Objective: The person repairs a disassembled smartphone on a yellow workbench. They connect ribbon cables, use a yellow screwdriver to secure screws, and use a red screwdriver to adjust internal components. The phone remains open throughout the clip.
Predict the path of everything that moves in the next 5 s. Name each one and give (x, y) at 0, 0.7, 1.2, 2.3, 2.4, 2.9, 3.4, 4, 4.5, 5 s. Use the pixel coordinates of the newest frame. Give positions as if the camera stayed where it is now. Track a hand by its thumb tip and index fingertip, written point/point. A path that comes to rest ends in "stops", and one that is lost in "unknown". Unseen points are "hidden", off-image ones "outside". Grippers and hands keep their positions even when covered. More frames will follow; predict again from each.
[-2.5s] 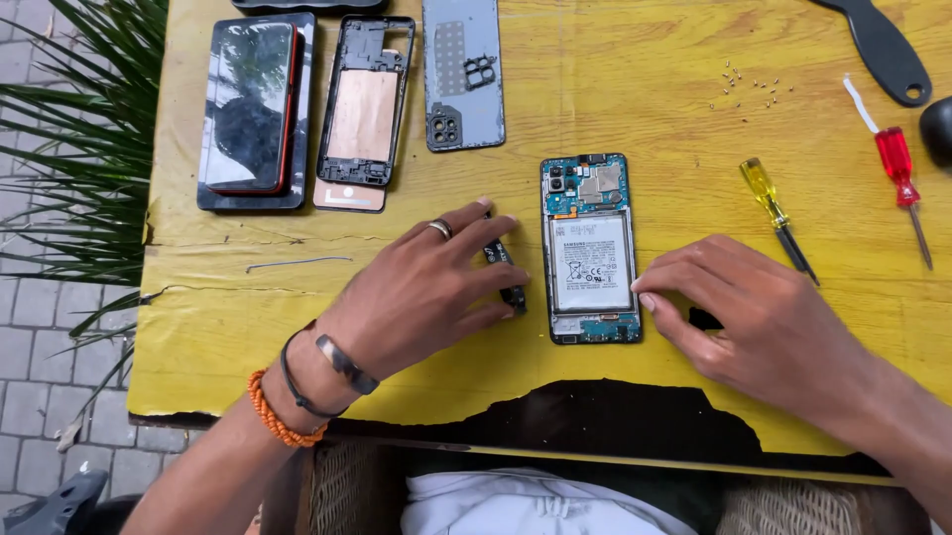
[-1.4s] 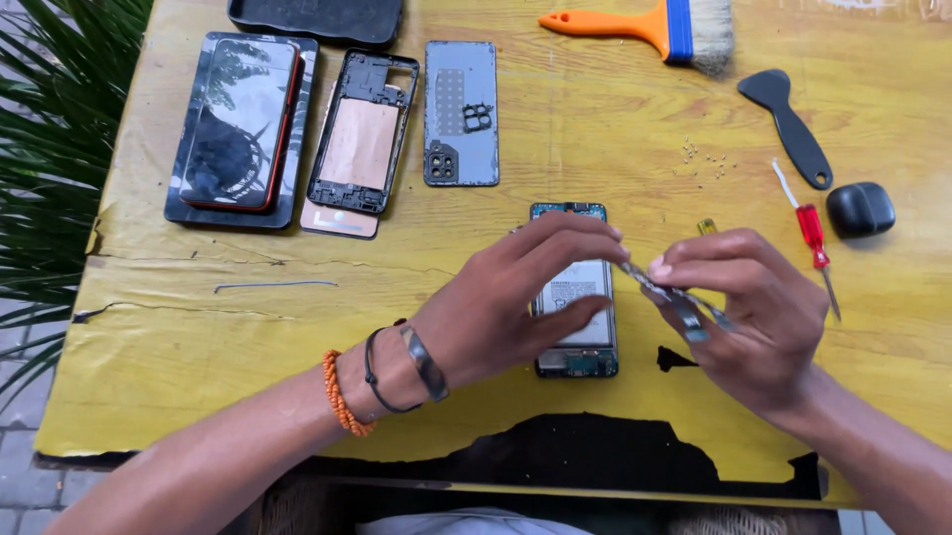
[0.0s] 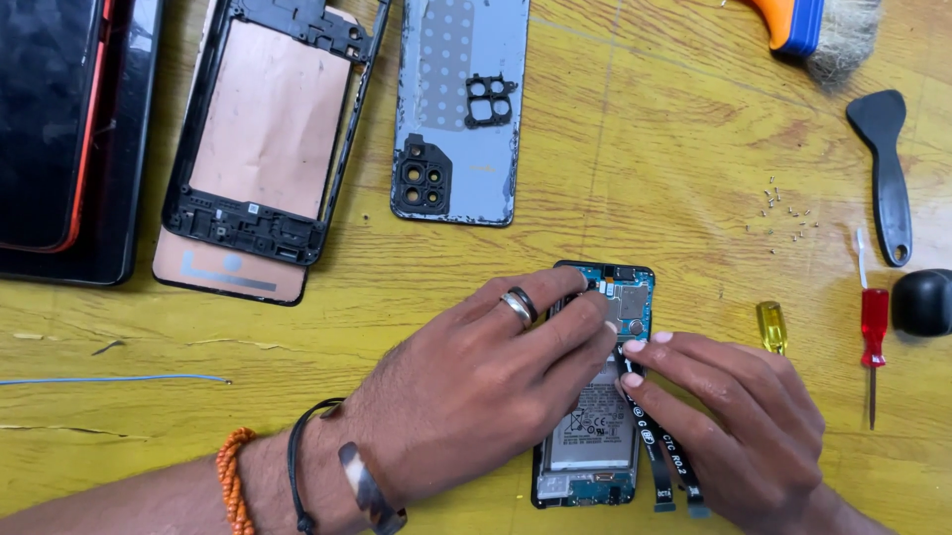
black ribbon cable: (656, 431) (651, 429) (641, 422) (619, 383) (620, 383) (625, 384) (619, 382) (619, 379) (620, 378) (605, 332)
left hand: (591, 357)/(601, 335) (586, 357)/(589, 336) (580, 353)/(597, 325) (579, 348)/(595, 347) (577, 349)/(598, 349) (582, 349)/(598, 348) (581, 350)/(598, 345) (575, 348)/(594, 344) (575, 349)/(595, 347) (602, 372)/(630, 364)
right hand: (661, 396)/(625, 384) (648, 393)/(614, 381) (648, 402)/(615, 384) (631, 490)/(643, 479) (637, 490)/(645, 480) (665, 507)/(640, 481) (634, 494)/(642, 487) (632, 492)/(638, 490) (633, 496)/(645, 496) (821, 319)/(833, 321)

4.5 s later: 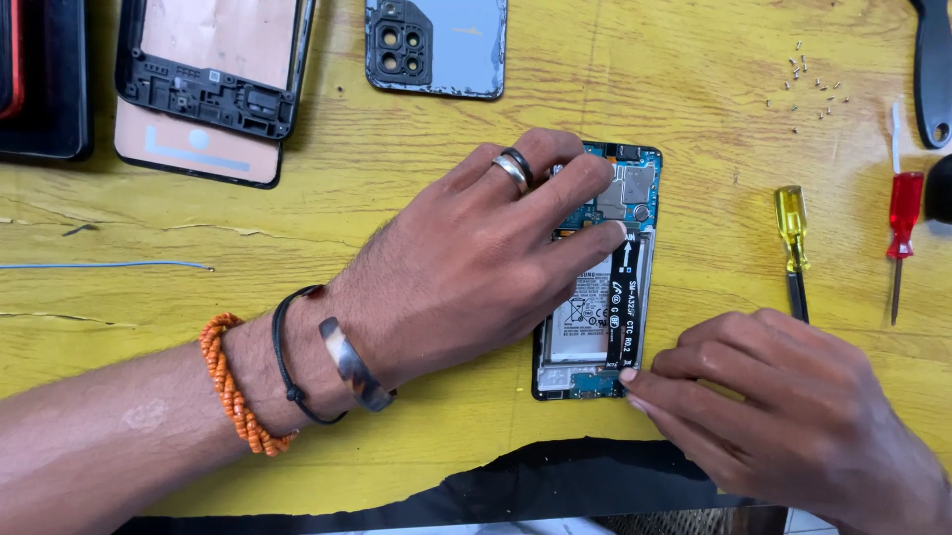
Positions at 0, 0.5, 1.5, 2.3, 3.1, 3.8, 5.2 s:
black ribbon cable: (625, 302) (654, 212) stops
yellow-handled screwdriver: (794, 262) (794, 262) outside outside (759, 363) (765, 375) (781, 364)
left hand: (566, 238)/(588, 231) (595, 258)/(625, 243) (614, 325)/(643, 308) (624, 311)/(642, 303) (619, 291)/(580, 295) (640, 306)/(612, 291) (626, 286)/(623, 295)
right hand: (630, 393)/(644, 393) (847, 196)/(860, 196) outside outside (778, 390)/(802, 356) (799, 422)/(871, 392) (798, 394)/(878, 346)

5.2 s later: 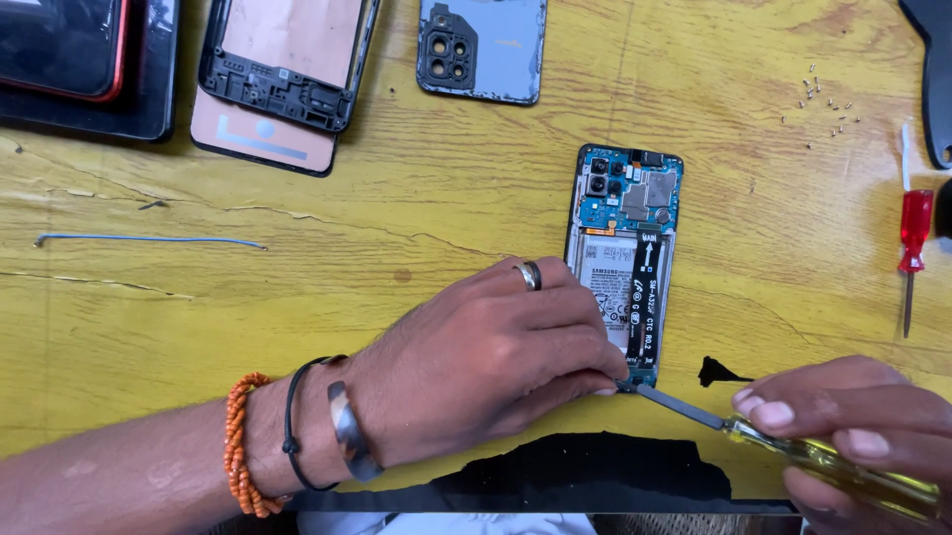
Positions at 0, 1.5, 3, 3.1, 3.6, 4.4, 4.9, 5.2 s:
yellow-handled screwdriver: (766, 438) (802, 440) (719, 396) (720, 396) (706, 388) (697, 373) (694, 393) (696, 394)
left hand: (615, 370)/(613, 375) (606, 368)/(601, 352) (608, 358)/(575, 365) (612, 357)/(575, 366) (608, 356)/(572, 366) (600, 358)/(575, 360) stops
right hand: (783, 467)/(855, 433) (874, 462)/(826, 424) (743, 420)/(759, 383) (738, 415)/(760, 381) (767, 436)/(762, 394) (752, 424)/(724, 378) (712, 464)/(731, 415) (748, 445)/(746, 389)

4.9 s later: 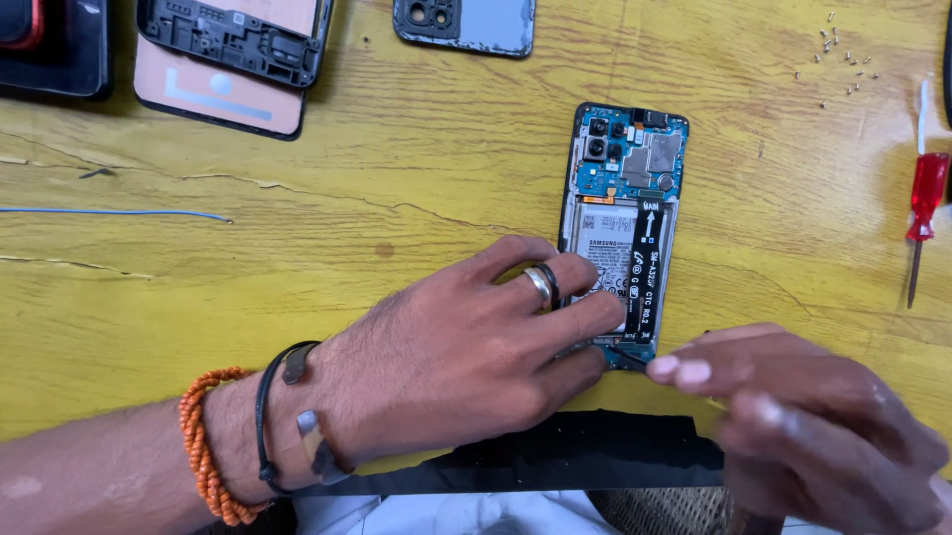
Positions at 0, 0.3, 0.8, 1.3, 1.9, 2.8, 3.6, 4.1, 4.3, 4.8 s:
yellow-handled screwdriver: (699, 385) (700, 387) (692, 396) (684, 395) (693, 407) (700, 397) (694, 391) (937, 213) (895, 212) (867, 204)
left hand: (596, 349)/(563, 356) (596, 354)/(567, 356) (583, 347)/(559, 360) (588, 341)/(554, 353) (591, 336)/(554, 355) (588, 330)/(556, 351) (587, 331)/(553, 345) (612, 369)/(611, 355) (616, 369)/(652, 340) (619, 369)/(638, 339)
right hand: (717, 460)/(741, 410) (759, 442)/(759, 384) (742, 436)/(742, 397) (746, 450)/(750, 416) (691, 469)/(731, 438) (730, 458)/(749, 413) (696, 429)/(719, 382) outside (883, 151)/(951, 123) (711, 384)/(710, 355)

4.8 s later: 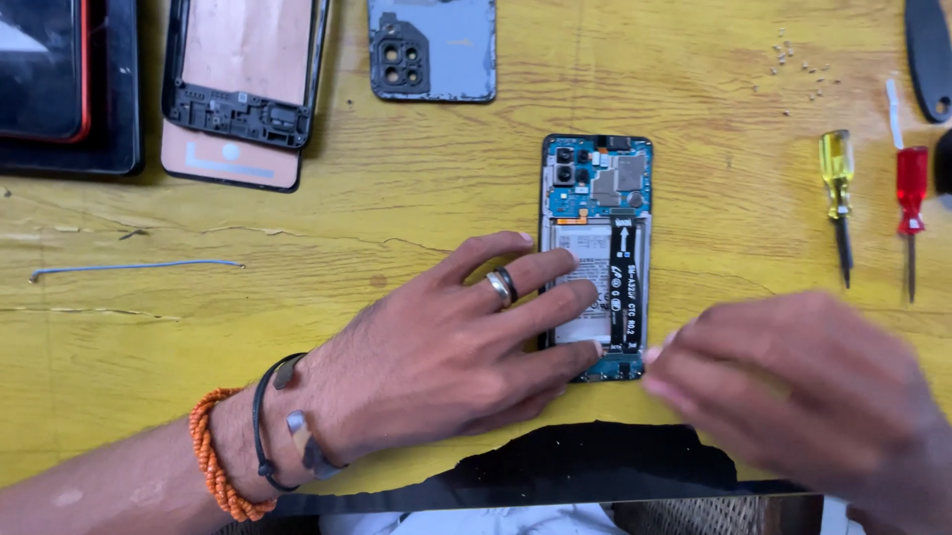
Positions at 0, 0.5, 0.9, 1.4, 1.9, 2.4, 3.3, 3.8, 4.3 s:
black ribbon cable: (625, 285) (622, 287) (619, 282) (623, 281) (623, 283) (624, 279) (618, 270) stops
left hand: (570, 373)/(585, 344) (565, 348)/(561, 335) (564, 355)/(579, 331) (553, 331)/(573, 321) (558, 339)/(555, 331) (548, 320)/(547, 321) (547, 317)/(554, 311) (543, 313)/(546, 308) (557, 340)/(546, 318)
right hand: (664, 383)/(657, 355) (625, 379)/(614, 351) (631, 358)/(630, 346) (631, 376)/(618, 349) (616, 371)/(615, 346) (599, 335)/(604, 346) (639, 361)/(607, 340) (626, 359)/(607, 345) (629, 351)/(605, 342)

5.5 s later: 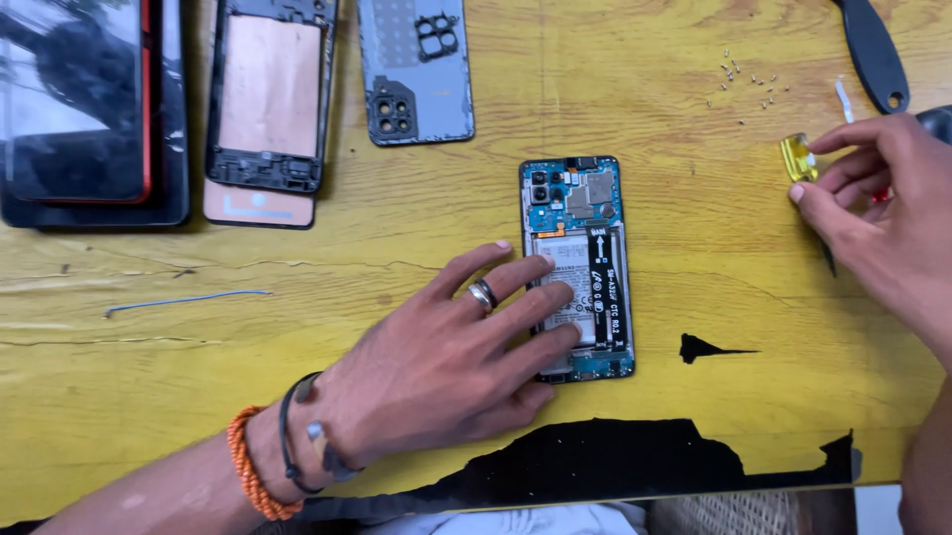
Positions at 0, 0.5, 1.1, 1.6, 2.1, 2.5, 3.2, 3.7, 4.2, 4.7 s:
yellow-handled screwdriver: (808, 184) (824, 200) stops
small black camera bracket: (436, 36) (436, 36) (436, 36) (436, 36) (436, 36) (416, 97) (492, 199) (516, 243) (551, 190) (553, 186)
blue-grey phone back cover: (416, 52) (416, 52) (416, 52) (405, 44) (405, 70) (400, 88) (400, 96) stops
left hand: (551, 371)/(569, 336) (552, 370)/(568, 338) (435, 267)/(521, 243) (395, 167)/(411, 134) (417, 182)/(425, 128) (406, 176)/(435, 123) (479, 189)/(480, 171) (528, 232)/(521, 216) (501, 219)/(514, 197) (491, 215)/(514, 204)
right hand: (793, 186)/(819, 146) (794, 189)/(838, 144) (696, 262)/(696, 254) (702, 259)/(697, 252) (700, 261)/(695, 253) (696, 261)/(694, 256) (683, 246)/(681, 232) (559, 222)/(551, 201) (593, 164)/(593, 144) (580, 211)/(579, 156)

